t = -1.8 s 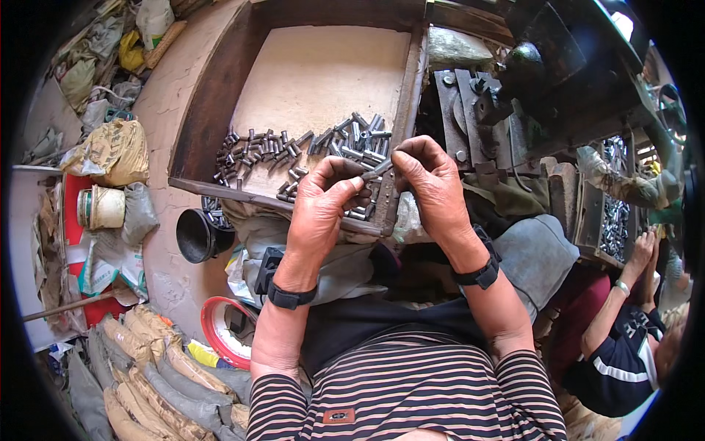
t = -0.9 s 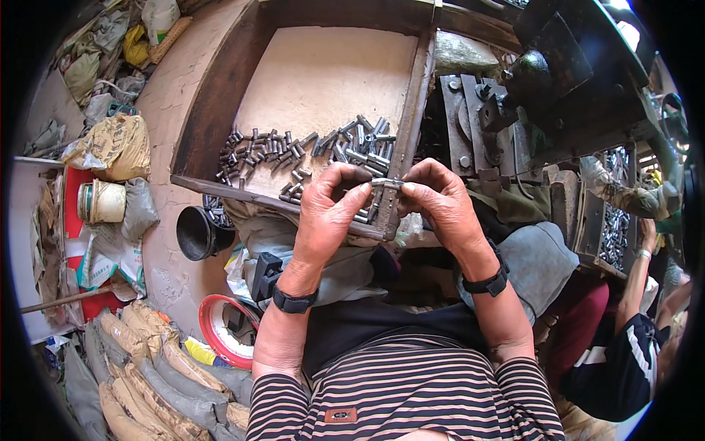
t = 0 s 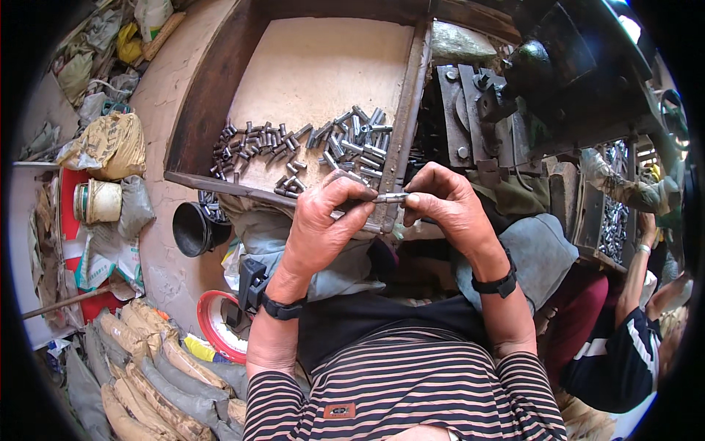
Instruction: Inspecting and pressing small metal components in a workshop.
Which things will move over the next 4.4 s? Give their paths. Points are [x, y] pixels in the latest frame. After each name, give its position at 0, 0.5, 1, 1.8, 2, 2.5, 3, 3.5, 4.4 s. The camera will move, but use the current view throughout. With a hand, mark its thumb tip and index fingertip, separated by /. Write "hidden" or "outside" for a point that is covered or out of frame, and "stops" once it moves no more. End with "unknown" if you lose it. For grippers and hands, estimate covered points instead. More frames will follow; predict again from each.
shiny metal sleeve: [395, 197] [400, 202] [401, 205] [405, 229] [402, 237] [386, 244] [277, 168] hidden hidden
dark metal pin: [379, 198] [380, 201] [385, 204] [394, 229] [389, 238] hidden hidden hidden hidden
left hand: [367, 205]/[368, 194] [370, 204]/[370, 197] [372, 209]/[373, 203] [391, 230]/[396, 212] [387, 238]/[395, 222] [373, 244]/[383, 231] [254, 144]/[271, 143] [293, 144]/[285, 129] [310, 148]/[316, 143]
right hand: [411, 198]/[413, 196] [414, 205]/[416, 202] [416, 208]/[418, 205] [419, 227]/[419, 223] [418, 231]/[415, 228] [400, 242]/[402, 238] [370, 141]/[373, 129] [369, 136]/[367, 130] [397, 145]/[393, 149]

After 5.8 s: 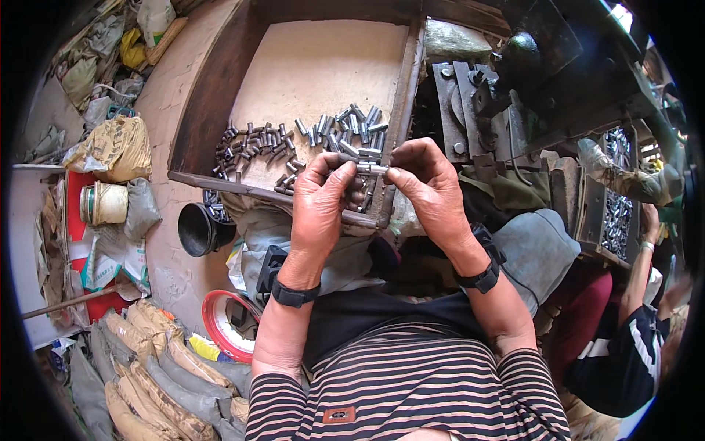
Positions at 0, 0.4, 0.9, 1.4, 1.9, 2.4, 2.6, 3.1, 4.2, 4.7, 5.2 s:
shiny metal sleeve: [377, 170] [383, 174] [377, 215] [360, 217] [261, 153] hidden hidden hidden hidden hidden hidden
shiny metal sleeve: hidden hidden hidden hidden hidden [339, 111] [354, 110] [374, 156] [373, 245] [381, 186] [372, 179]
dark metal pin: hidden hidden hidden hidden hidden hidden hidden [340, 159] hidden [373, 193] [367, 187]
left hand: [349, 164]/[352, 163] [354, 170]/[354, 167] [362, 206]/[373, 201] [340, 213]/[349, 207] [238, 138]/[255, 138] [289, 122]/[273, 125] [289, 124]/[274, 125] [324, 161]/[326, 152] [370, 219]/[371, 211] [365, 194]/[376, 187] [359, 189]/[367, 186]
right hand: [392, 172]/[397, 159] [394, 181]/[401, 164] [388, 209]/[386, 192] [370, 208]/[362, 208] [355, 120]/[353, 114] [350, 116]/[351, 109] [364, 117]/[367, 108] [384, 158]/[380, 152] [388, 231]/[387, 228] [399, 187]/[398, 186] [387, 180]/[389, 179]

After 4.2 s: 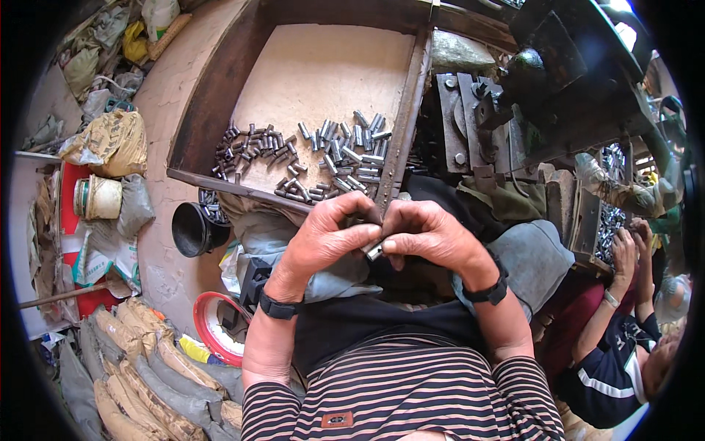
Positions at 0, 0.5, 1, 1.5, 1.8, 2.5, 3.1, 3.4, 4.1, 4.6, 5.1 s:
shiny metal sleeve: [376, 251] [386, 194] [376, 186] [384, 197] [391, 197] [392, 208] [400, 206] [402, 209] [381, 202] [276, 166] hidden
dark metal pin: hidden [377, 200] [371, 194] [363, 194] [373, 193] [377, 208] [387, 204] [386, 206] hidden hidden hidden
left hand: [373, 226]/[374, 218] [369, 201]/[380, 194] [363, 196]/[370, 193] [350, 193]/[356, 181] [361, 195]/[361, 186] [369, 208]/[373, 200] [374, 201]/[376, 197] [376, 200]/[379, 198] [352, 186]/[359, 184] [272, 146]/[279, 140] [300, 167]/[294, 160]
right hand: [391, 238]/[390, 235] [403, 195]/[401, 194] [392, 187]/[392, 187] [398, 196]/[399, 200] [403, 197]/[405, 200] [409, 209]/[413, 210] [413, 212]/[416, 210] [408, 217]/[418, 213] [403, 186]/[405, 188] [376, 137]/[377, 136] [388, 128]/[387, 117]

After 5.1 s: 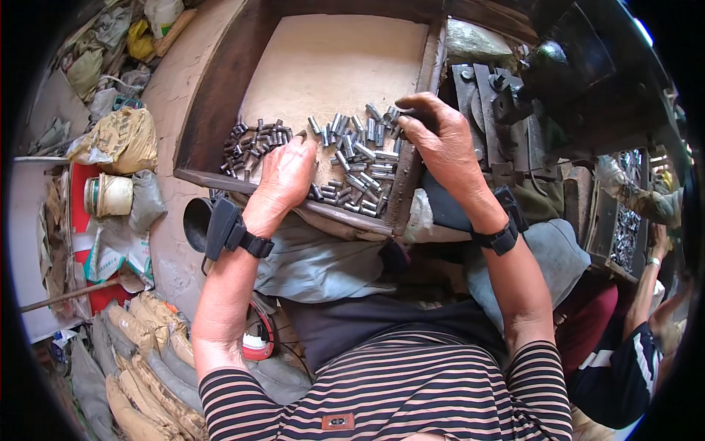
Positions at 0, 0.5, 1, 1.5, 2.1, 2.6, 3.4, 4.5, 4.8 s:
shiny metal sleeve: [400, 115] [395, 144] [393, 165] [381, 163] [449, 195] [471, 208] [481, 216] [517, 203] [478, 126]
dark metal pin: hidden hidden [330, 156] [347, 166] [433, 190] [457, 204] [468, 213] hidden hidden
left hand: [311, 162]/[305, 155] [322, 151]/[313, 149] [322, 157]/[326, 151] [334, 166]/[335, 158] [418, 188]/[417, 177] [449, 204]/[446, 201] [460, 211]/[461, 205] [510, 194]/[504, 195] [467, 124]/[461, 124]
right hand: [403, 122]/[402, 110] [404, 130]/[403, 131] [393, 146]/[388, 140] [395, 156]/[387, 150] [464, 179]/[454, 187] [484, 191]/[471, 200] [501, 208]/[482, 220] [555, 220]/[542, 218] [661, 252]/[668, 237]

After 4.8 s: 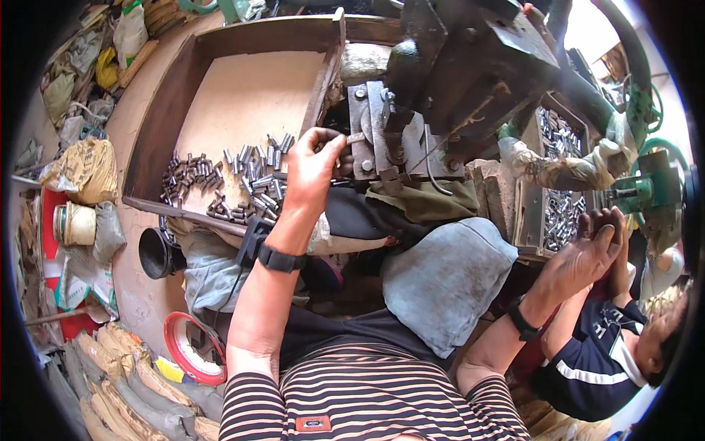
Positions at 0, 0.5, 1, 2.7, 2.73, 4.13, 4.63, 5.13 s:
cloth-wrapped press handwheel: [573, 172] [608, 159] [596, 165] [598, 164] [593, 168] [591, 163] [543, 167] [543, 167]
shiny metal sleeve: [357, 138] [381, 112] hidden hidden hidden hidden hidden hidden
left hand: [344, 137]/[342, 139] [367, 110]/[366, 112] [384, 108]/[374, 106] [382, 106]/[376, 108] [383, 105]/[374, 105] [314, 126]/[300, 125] [228, 197]/[215, 190] [214, 183]/[220, 171]
right hand: [601, 223]/[608, 205] [616, 137]/[606, 124] [574, 145]/[572, 145] [576, 144]/[579, 142] [568, 149]/[573, 148] [568, 162]/[576, 154] [463, 180]/[467, 170] [274, 162]/[280, 153]

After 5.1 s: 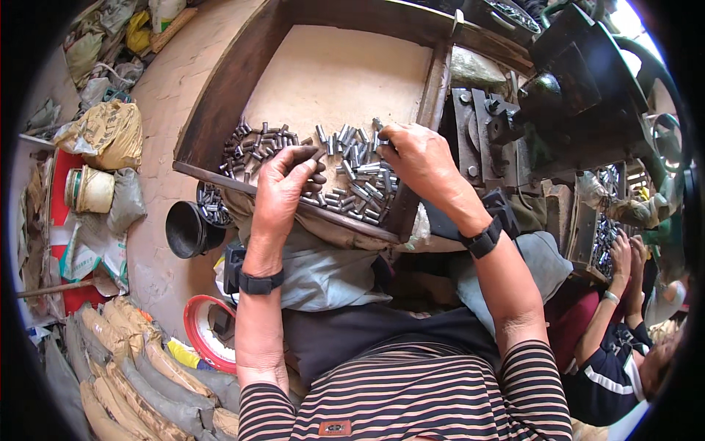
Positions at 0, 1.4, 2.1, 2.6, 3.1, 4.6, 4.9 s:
shiny metal sleeve: [378, 126] [403, 198] [395, 179] [399, 191] [406, 204] hidden hidden
dark metal pin: [318, 155] [379, 177] [378, 182] [388, 193] [394, 206] hidden hidden
left hand: [311, 162]/[316, 149] [362, 178]/[365, 170] [369, 186]/[371, 177] [376, 204]/[383, 193] [382, 218]/[391, 207] [307, 181]/[300, 171] [307, 180]/[297, 169]
right hand: [385, 150]/[392, 143] [411, 195]/[404, 182] [413, 174]/[408, 179] [419, 184]/[416, 187] [422, 193]/[420, 196] [381, 127]/[382, 122] [381, 128]/[388, 122]

